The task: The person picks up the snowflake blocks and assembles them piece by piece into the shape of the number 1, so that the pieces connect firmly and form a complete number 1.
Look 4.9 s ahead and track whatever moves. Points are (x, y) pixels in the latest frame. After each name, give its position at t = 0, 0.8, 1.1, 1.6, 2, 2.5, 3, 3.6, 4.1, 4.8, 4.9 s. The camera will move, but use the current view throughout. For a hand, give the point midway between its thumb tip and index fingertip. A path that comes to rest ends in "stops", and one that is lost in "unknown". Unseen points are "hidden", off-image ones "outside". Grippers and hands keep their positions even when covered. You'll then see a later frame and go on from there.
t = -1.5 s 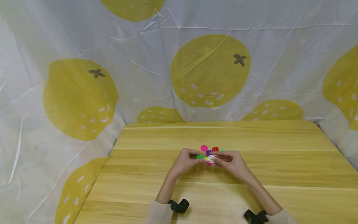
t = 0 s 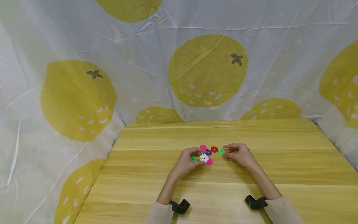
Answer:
light green snowflake block: (222, 151) (222, 155) (221, 154) (212, 155) (211, 154) (210, 154) (208, 155) (207, 155) (205, 155) stops
right hand: (220, 152) (221, 156) (219, 153) (209, 154) (208, 154) (206, 155) (206, 156) (205, 154) stops

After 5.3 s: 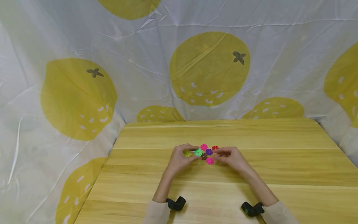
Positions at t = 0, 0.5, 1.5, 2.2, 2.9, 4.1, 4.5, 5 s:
green, yellow and white snowflake block chain: (188, 154) (188, 154) (189, 155) (190, 155) (190, 155) (193, 155) (195, 157) (192, 155)
pink snowflake block: (210, 161) (210, 161) (210, 158) (208, 156) (206, 155) (207, 154) (206, 155) (202, 154)
right hand: (210, 156) (207, 161) (206, 157) (205, 155) (204, 155) (206, 153) (205, 153) (216, 148)

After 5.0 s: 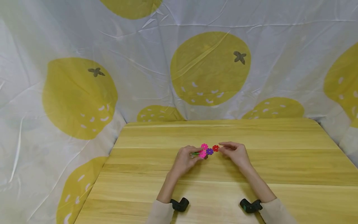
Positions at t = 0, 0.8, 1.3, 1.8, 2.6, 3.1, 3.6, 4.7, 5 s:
green, yellow and white snowflake block chain: (192, 155) (190, 155) (190, 154) (191, 156) (190, 156) hidden hidden (175, 158) (167, 159)
light green snowflake block: (196, 154) (194, 153) (194, 153) (195, 155) (194, 155) (196, 156) (194, 154) (192, 156) (185, 154)
pink snowflake block: (203, 154) (200, 153) (200, 153) (202, 155) (201, 155) (203, 156) (201, 155) (198, 155) (191, 153)
red snowflake block: (216, 148) (216, 148) (217, 154) (210, 158) (206, 155) (207, 156) (206, 154) (203, 155) (197, 153)
right hand: (216, 147) (213, 148) (215, 154) (208, 157) (204, 155) (204, 156) (204, 154) (203, 154) (208, 151)

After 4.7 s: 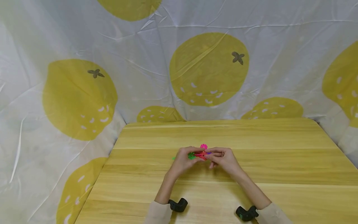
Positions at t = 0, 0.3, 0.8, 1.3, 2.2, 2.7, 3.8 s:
green, yellow and white snowflake block chain: (174, 158) (167, 160) (165, 159) (166, 160) (168, 161) stops
light green snowflake block: (191, 156) (185, 154) (183, 154) (183, 155) (187, 157) stops
pink snowflake block: (197, 156) (190, 153) (188, 153) (189, 155) (193, 157) stops
red snowflake block: (202, 155) (196, 153) (194, 153) (195, 155) (199, 157) stops
brown snowflake block: (203, 156) (203, 156) (203, 156) (203, 156) (214, 158) (208, 156) (206, 157)
left hand: (200, 156) (194, 153) (191, 154) (192, 155) (197, 157) stops
right hand: (202, 154) (207, 152) (205, 154) (199, 157) (210, 156) (205, 155) (203, 157)

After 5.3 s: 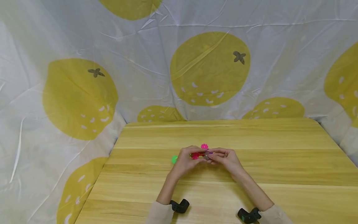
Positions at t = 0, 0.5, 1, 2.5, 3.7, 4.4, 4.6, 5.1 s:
green, yellow and white snowflake block chain: (175, 160) (169, 161) (166, 162) (166, 163) (168, 163) (168, 163) (168, 163) (173, 156)
pink snowflake block: (195, 156) (190, 156) (187, 156) (187, 156) (190, 157) (190, 156) (190, 157) hidden
red snowflake block: (201, 154) (196, 153) (193, 153) (193, 155) (196, 156) stops
brown snowflake block: (207, 156) (202, 154) (199, 155) (199, 155) (202, 157) (201, 155) stops

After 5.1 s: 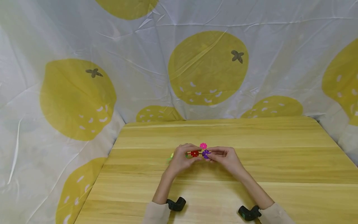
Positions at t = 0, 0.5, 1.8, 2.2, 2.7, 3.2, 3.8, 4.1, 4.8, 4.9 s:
green, yellow and white snowflake block chain: (172, 156) (172, 159) (163, 159) (162, 160) (163, 160) stops
red snowflake block: (195, 153) (192, 155) (184, 154) stops
brown snowflake block: (200, 153) (198, 154) (189, 154) stops
purple snowflake block: (206, 154) (205, 154) (196, 156) (196, 155) (196, 155) (198, 155) stops
pink snowflake block: (203, 146) (203, 146) (203, 146) (203, 147) (208, 152) (205, 156) (205, 157) (205, 157) (204, 154) (204, 153)
right hand: (204, 154) (203, 153) (200, 146) (200, 148) (204, 151) (202, 156) (201, 157) (201, 157) (202, 154) (202, 153)

